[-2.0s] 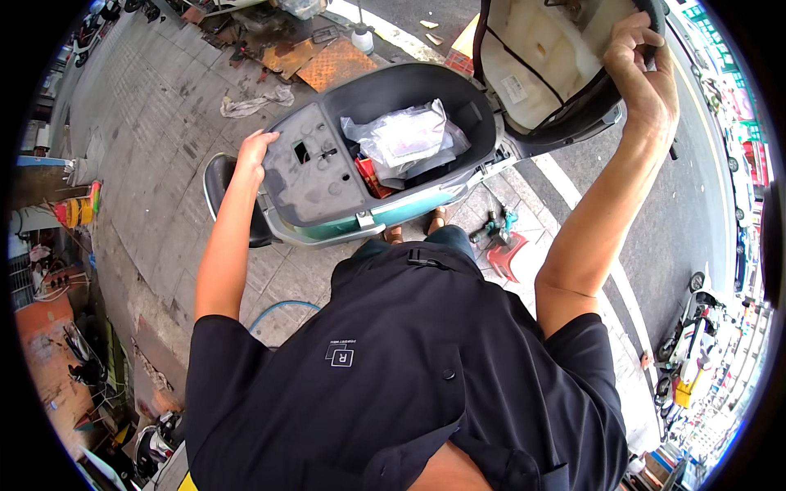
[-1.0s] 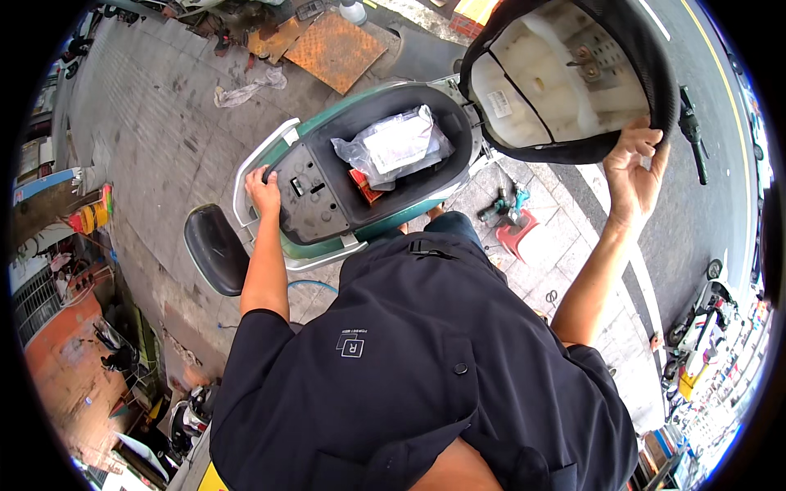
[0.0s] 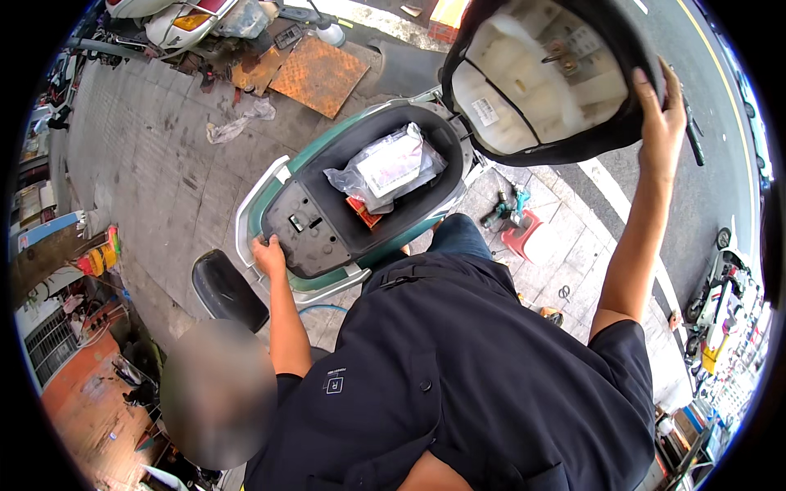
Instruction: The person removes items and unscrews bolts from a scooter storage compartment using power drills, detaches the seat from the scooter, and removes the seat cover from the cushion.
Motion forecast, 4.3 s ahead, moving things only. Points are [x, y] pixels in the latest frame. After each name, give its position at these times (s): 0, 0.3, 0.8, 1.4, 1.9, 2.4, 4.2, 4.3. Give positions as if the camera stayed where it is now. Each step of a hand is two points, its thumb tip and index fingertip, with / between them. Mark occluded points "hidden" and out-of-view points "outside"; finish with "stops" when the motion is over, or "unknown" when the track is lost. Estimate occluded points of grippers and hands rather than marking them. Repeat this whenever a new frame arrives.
black scooter seat with white underside: [549, 76] [506, 95] [516, 93] [534, 85] [523, 88] [541, 79] [522, 122] [522, 122]
black and gray storage bucket: [362, 190] [359, 199] [349, 202] [337, 204] [339, 201] [349, 193] [371, 204] [371, 204]
clear plastic bag with papers: [387, 168] [387, 168] [387, 168] [387, 168] [387, 168] [387, 168] [343, 227] [341, 227]
left hand: [274, 235]/[260, 236] [267, 232]/[259, 234] [269, 236]/[256, 234] [270, 231]/[260, 226] [273, 212]/[264, 207] [270, 214]/[265, 206] [349, 187]/[334, 175] [347, 190]/[331, 177]
right hand: [636, 75]/[655, 61] [544, 118]/[593, 76] [592, 100]/[620, 82] [641, 86]/[655, 75] [632, 98]/[649, 87] [640, 105]/[653, 106] [451, 166]/[469, 158] [451, 166]/[470, 158]

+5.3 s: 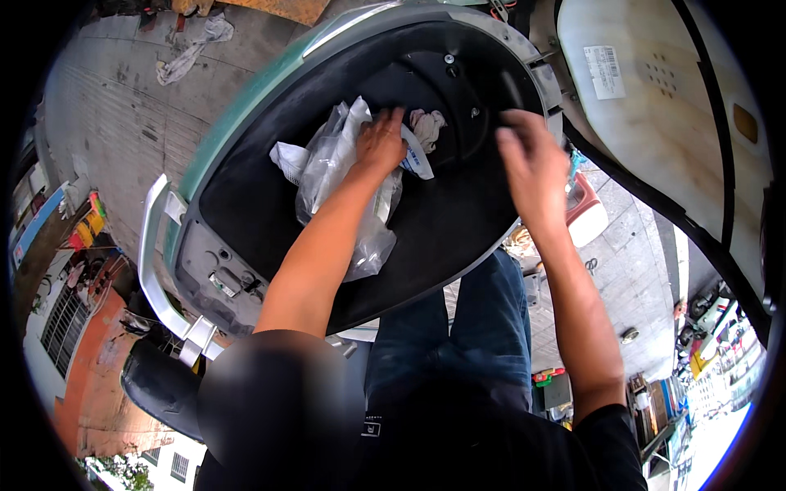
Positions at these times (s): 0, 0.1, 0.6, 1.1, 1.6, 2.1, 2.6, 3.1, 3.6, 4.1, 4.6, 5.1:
small crumpled beige rag: [426, 128] [426, 128] [426, 128] [441, 125] [436, 128] [438, 127] hidden hidden hidden hidden [447, 130] [447, 130]
left hand: [402, 141]/[401, 116] [407, 140]/[416, 114] [422, 133]/[419, 113] [434, 128]/[440, 116] [433, 128]/[429, 119] [435, 120]/[435, 110] [472, 122]/[474, 111] [475, 119]/[475, 112] [479, 119]/[481, 108] [473, 117]/[472, 111] [452, 91]/[456, 86] [456, 75]/[454, 68]
right hand: [504, 132]/[514, 115] [480, 126]/[486, 114] [489, 111]/[490, 105] [486, 114]/[486, 111] [480, 112]/[480, 108] [505, 107]/[500, 99] [537, 106]/[551, 92] stops

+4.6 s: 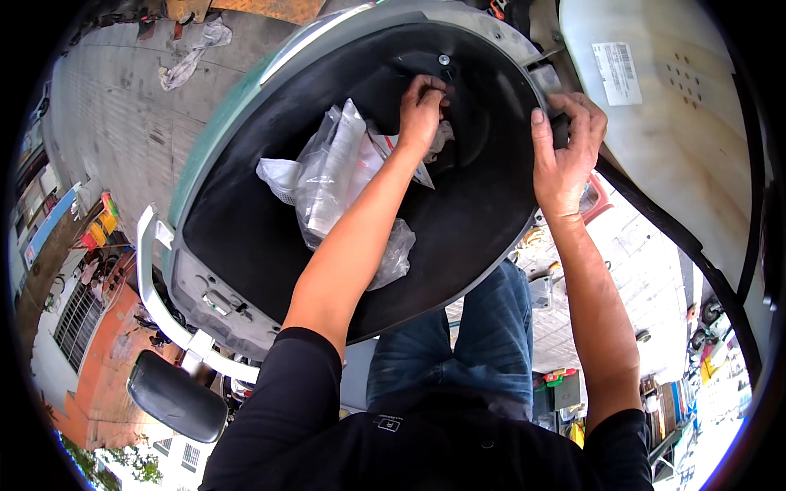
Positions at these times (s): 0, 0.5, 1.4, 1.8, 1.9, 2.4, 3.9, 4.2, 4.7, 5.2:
silver bolt with washer: [443, 59] [443, 59] [441, 66] [425, 125] [424, 123] [465, 88] hidden hidden hidden hidden
left hand: [443, 93]/[448, 88] [447, 76]/[444, 68] [430, 63]/[430, 66] [415, 115]/[425, 120] [414, 117]/[423, 121] [336, 115]/[364, 113] [299, 171]/[309, 157] [290, 171]/[304, 155] [219, 167]/[259, 116] [228, 165]/[267, 111]
right hand: [537, 113]/[554, 102] [537, 112]/[553, 100] [535, 112]/[550, 98] [451, 136]/[459, 118] [431, 134]/[440, 122] [464, 86]/[474, 86] [464, 62]/[477, 72] [468, 62]/[481, 83] [462, 60]/[477, 78] [280, 170]/[253, 148]

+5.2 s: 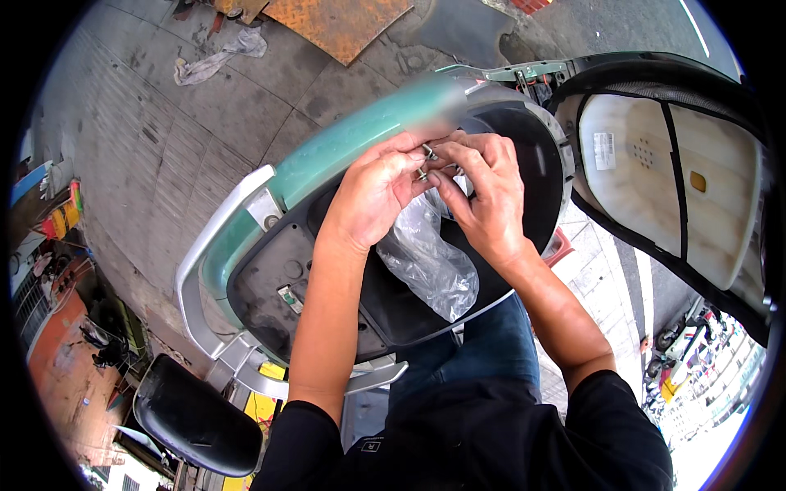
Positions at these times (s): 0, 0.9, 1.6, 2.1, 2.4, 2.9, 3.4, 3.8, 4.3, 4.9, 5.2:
silver bolt with washer: [430, 153] [509, 166] [510, 167] hidden hidden hidden hidden [497, 173] stops
silver bolt with washer: [421, 174] [406, 180] [411, 179] [417, 173] [418, 173] hidden hidden hidden hidden hidden hidden
left hand: [415, 155]/[444, 130] [423, 146]/[447, 145] [422, 144]/[451, 137] [420, 146]/[451, 128] [422, 147]/[452, 129] [422, 158]/[449, 130] [424, 169]/[444, 146] [473, 218]/[476, 170] [511, 208]/[516, 205] [475, 162]/[476, 159] [440, 138]/[440, 135]
right hand: [445, 173]/[450, 150] [501, 177]/[505, 173] [500, 172]/[504, 171] [498, 170]/[505, 174] [502, 166]/[505, 176] [500, 168]/[502, 180] [466, 172]/[465, 179] [481, 215]/[475, 200] [530, 215]/[528, 204] [560, 136]/[556, 131] [549, 125]/[546, 118]

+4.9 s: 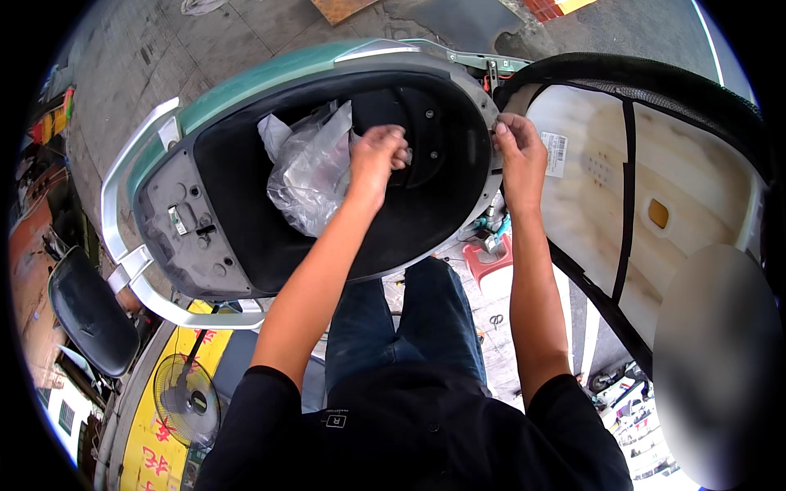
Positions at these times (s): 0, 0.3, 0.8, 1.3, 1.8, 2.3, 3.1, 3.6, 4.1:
left hand: [398, 132]/[402, 131] [382, 106]/[385, 104] [396, 107]/[391, 100] [411, 115]/[409, 113] [438, 157]/[438, 154] [463, 204]/[463, 198] [419, 218]/[431, 211] [230, 283]/[237, 268] [224, 288]/[239, 266]
right hand: [500, 125]/[498, 120] [494, 113]/[493, 106] [490, 110]/[493, 108] [490, 110]/[492, 111] [484, 106]/[487, 106] [496, 151]/[499, 149] [491, 197]/[494, 190] [462, 203]/[465, 200] [255, 289]/[241, 281]

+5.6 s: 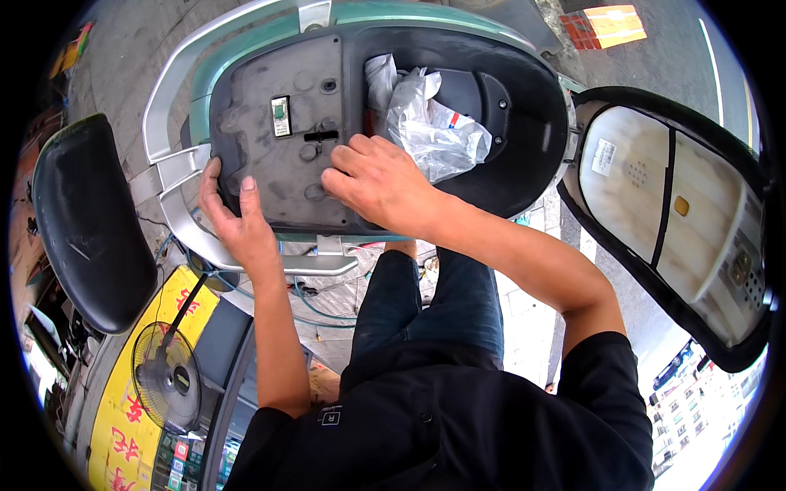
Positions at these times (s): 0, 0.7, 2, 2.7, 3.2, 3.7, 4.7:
clear plastic bag with papers: [424, 123] [417, 123] [392, 142] [441, 192] [455, 191] [438, 126] [408, 159]
white packet with blue and red stripe: [450, 120] [444, 122] [421, 90] hidden hidden hidden hidden
left hand: [248, 179]/[219, 162] [422, 120]/[372, 103] [384, 141]/[374, 126] [418, 200]/[403, 184] [434, 199]/[425, 176] [350, 163]/[330, 128] [271, 140]/[224, 127]
right hand: [341, 196]/[343, 184] [441, 140]/[464, 108] [419, 126]/[421, 124] [417, 97]/[416, 92] [461, 96]/[460, 87] [482, 123]/[478, 113] [344, 80]/[353, 66]

